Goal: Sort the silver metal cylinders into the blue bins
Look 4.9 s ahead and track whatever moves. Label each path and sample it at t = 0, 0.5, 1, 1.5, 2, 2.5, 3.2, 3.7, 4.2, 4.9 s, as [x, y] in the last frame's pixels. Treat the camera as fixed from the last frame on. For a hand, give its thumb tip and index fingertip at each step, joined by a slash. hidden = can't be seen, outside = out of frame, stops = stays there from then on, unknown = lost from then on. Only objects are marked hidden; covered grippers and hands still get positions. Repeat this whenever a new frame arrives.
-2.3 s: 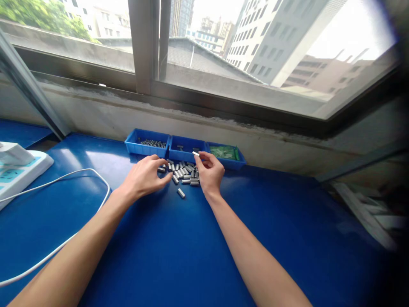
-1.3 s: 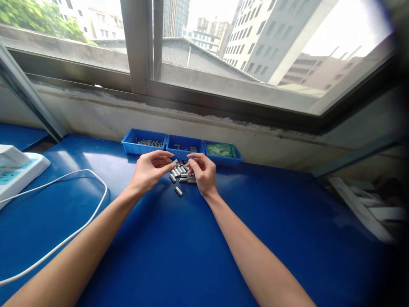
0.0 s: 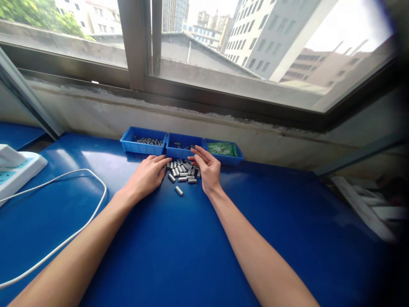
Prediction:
silver metal cylinder: hidden [165, 166] [168, 162] [175, 162] [194, 148] hidden hidden hidden hidden hidden
silver metal cylinder: hidden hidden hidden hidden hidden [166, 165] [173, 162] [178, 157] [193, 148] hidden
silver metal cylinder: [171, 177] [171, 177] [171, 177] [171, 177] [171, 177] [171, 177] [171, 177] [171, 177] [171, 177] [164, 174]
left hand: [167, 167]/[173, 159] [167, 169]/[170, 169] [166, 163]/[170, 157] [177, 159]/[173, 160] [171, 168]/[174, 164] [166, 169]/[166, 170] [176, 160]/[173, 155] [176, 161]/[172, 160] [172, 174]/[173, 172] [169, 175]/[173, 172]
right hand: [195, 154]/[195, 146] [196, 155]/[193, 151] [195, 156]/[192, 153] [178, 167]/[176, 162] [195, 151]/[195, 146] [198, 152]/[195, 145] [182, 166]/[180, 156] [183, 160]/[179, 156] [197, 152]/[191, 148] [192, 157]/[186, 153]

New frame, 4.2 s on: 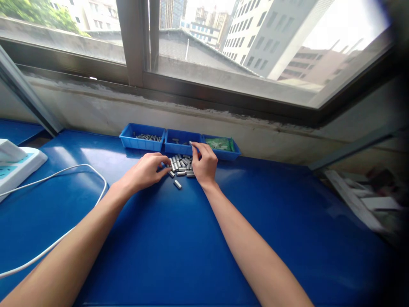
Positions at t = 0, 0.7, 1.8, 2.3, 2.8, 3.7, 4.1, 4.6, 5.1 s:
silver metal cylinder: [171, 173] [163, 168] [165, 168] [174, 155] [171, 154] [191, 142] [192, 142] hidden hidden
left hand: [171, 168]/[172, 167] [168, 170]/[172, 167] [165, 169]/[173, 163] [176, 156]/[175, 145] [177, 157]/[169, 142] [173, 168]/[173, 161] [169, 167]/[172, 167] [171, 158]/[173, 150] [174, 149]/[171, 151]
right hand: [195, 147]/[190, 143] [190, 152]/[185, 148] [190, 152]/[184, 150] [189, 154]/[183, 151] [181, 161]/[177, 153] [192, 145]/[192, 143] [193, 144]/[194, 144] [190, 149]/[187, 151] [183, 153]/[180, 159]

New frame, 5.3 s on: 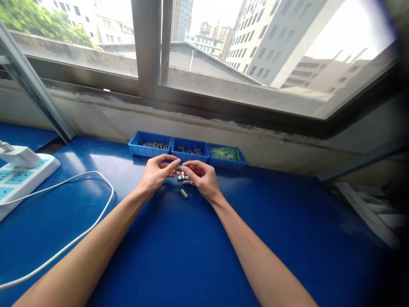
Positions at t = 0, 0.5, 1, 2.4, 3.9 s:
silver metal cylinder: [180, 168] [201, 151] hidden hidden hidden
silver metal cylinder: [184, 194] [184, 194] [183, 191] [181, 185] hidden
left hand: [184, 160]/[179, 160] [189, 178]/[186, 165] [194, 200]/[190, 165] [189, 191]/[188, 160] [176, 166]/[176, 160]
right hand: [183, 169]/[183, 167] [202, 152]/[203, 149] [195, 164]/[193, 163] [192, 165]/[187, 161] [192, 165]/[188, 162]

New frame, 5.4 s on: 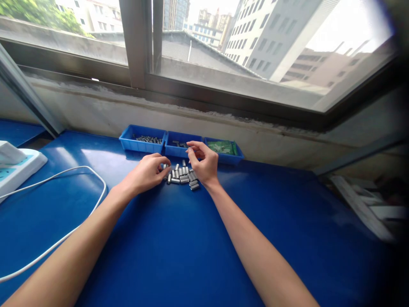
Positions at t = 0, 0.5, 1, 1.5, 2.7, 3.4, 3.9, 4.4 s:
silver metal cylinder: [164, 166] [165, 166] [168, 160] [176, 160] hidden hidden hidden hidden
silver metal cylinder: hidden hidden hidden hidden [165, 162] [169, 157] [174, 157] [197, 146]
left hand: [171, 168]/[172, 167] [167, 168]/[170, 165] [171, 154]/[166, 157] [179, 158]/[173, 157] [170, 164]/[170, 160] [172, 151]/[171, 156] [175, 154]/[173, 159] [176, 174]/[179, 169]
right hand: [190, 149]/[186, 145] [184, 160]/[180, 157] [182, 162]/[179, 157] [175, 164]/[174, 158] [194, 151]/[190, 150] [184, 161]/[180, 159] [177, 161]/[175, 158] [197, 147]/[197, 143]

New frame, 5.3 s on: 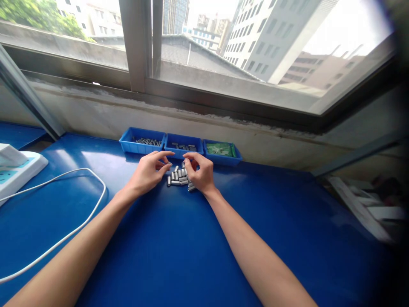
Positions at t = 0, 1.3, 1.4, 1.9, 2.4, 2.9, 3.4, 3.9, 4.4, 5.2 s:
silver metal cylinder: [169, 165] [174, 161] [174, 161] [189, 149] [195, 149] hidden hidden hidden hidden hidden
silver metal cylinder: [169, 181] [169, 181] [169, 181] [169, 181] [169, 175] [171, 162] [177, 162] [175, 157] [195, 149] hidden
left hand: [173, 163]/[176, 154] [178, 160]/[175, 159] [178, 160]/[175, 160] [176, 177]/[173, 169] [166, 178]/[172, 174] [172, 160]/[173, 158] [180, 163]/[174, 158] [174, 155]/[172, 157] [182, 185]/[186, 179] [179, 175]/[181, 171]
right hand: [187, 160]/[183, 158] [177, 162]/[176, 161] [177, 163]/[176, 159] [189, 152]/[189, 147] [196, 149]/[195, 147] [183, 162]/[180, 158] [177, 166]/[174, 159] [178, 160]/[177, 157] [196, 148]/[197, 147] [193, 150]/[191, 153]

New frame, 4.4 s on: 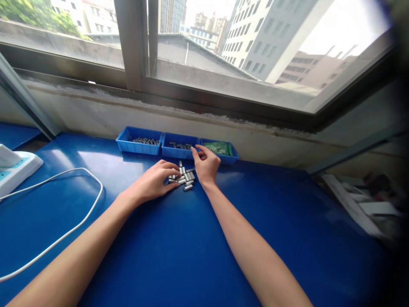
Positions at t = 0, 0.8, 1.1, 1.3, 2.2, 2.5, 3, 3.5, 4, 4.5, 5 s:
silver metal cylinder: [172, 177] [170, 171] [173, 163] [172, 160] [174, 152] [193, 146] hidden hidden hidden hidden hidden
silver metal cylinder: hidden hidden hidden hidden [171, 173] [172, 174] [170, 168] [168, 160] [172, 158] [174, 160] [193, 147]
left hand: [179, 184]/[183, 178] [176, 174]/[179, 170] [177, 163]/[179, 161] [175, 161]/[173, 156] [171, 160]/[169, 159] [173, 180]/[177, 174] [172, 171]/[176, 168] [171, 156]/[170, 157] [174, 159]/[169, 157] [176, 159]/[173, 159] [179, 178]/[185, 173]
right hand: [194, 147]/[195, 146] [191, 149]/[189, 152] [188, 151]/[186, 154] [186, 154]/[184, 157] [175, 155]/[174, 151] [194, 147]/[193, 143] [189, 151]/[185, 148] [180, 159]/[176, 158] [178, 163]/[174, 160] [172, 165]/[170, 159] [193, 148]/[194, 147]

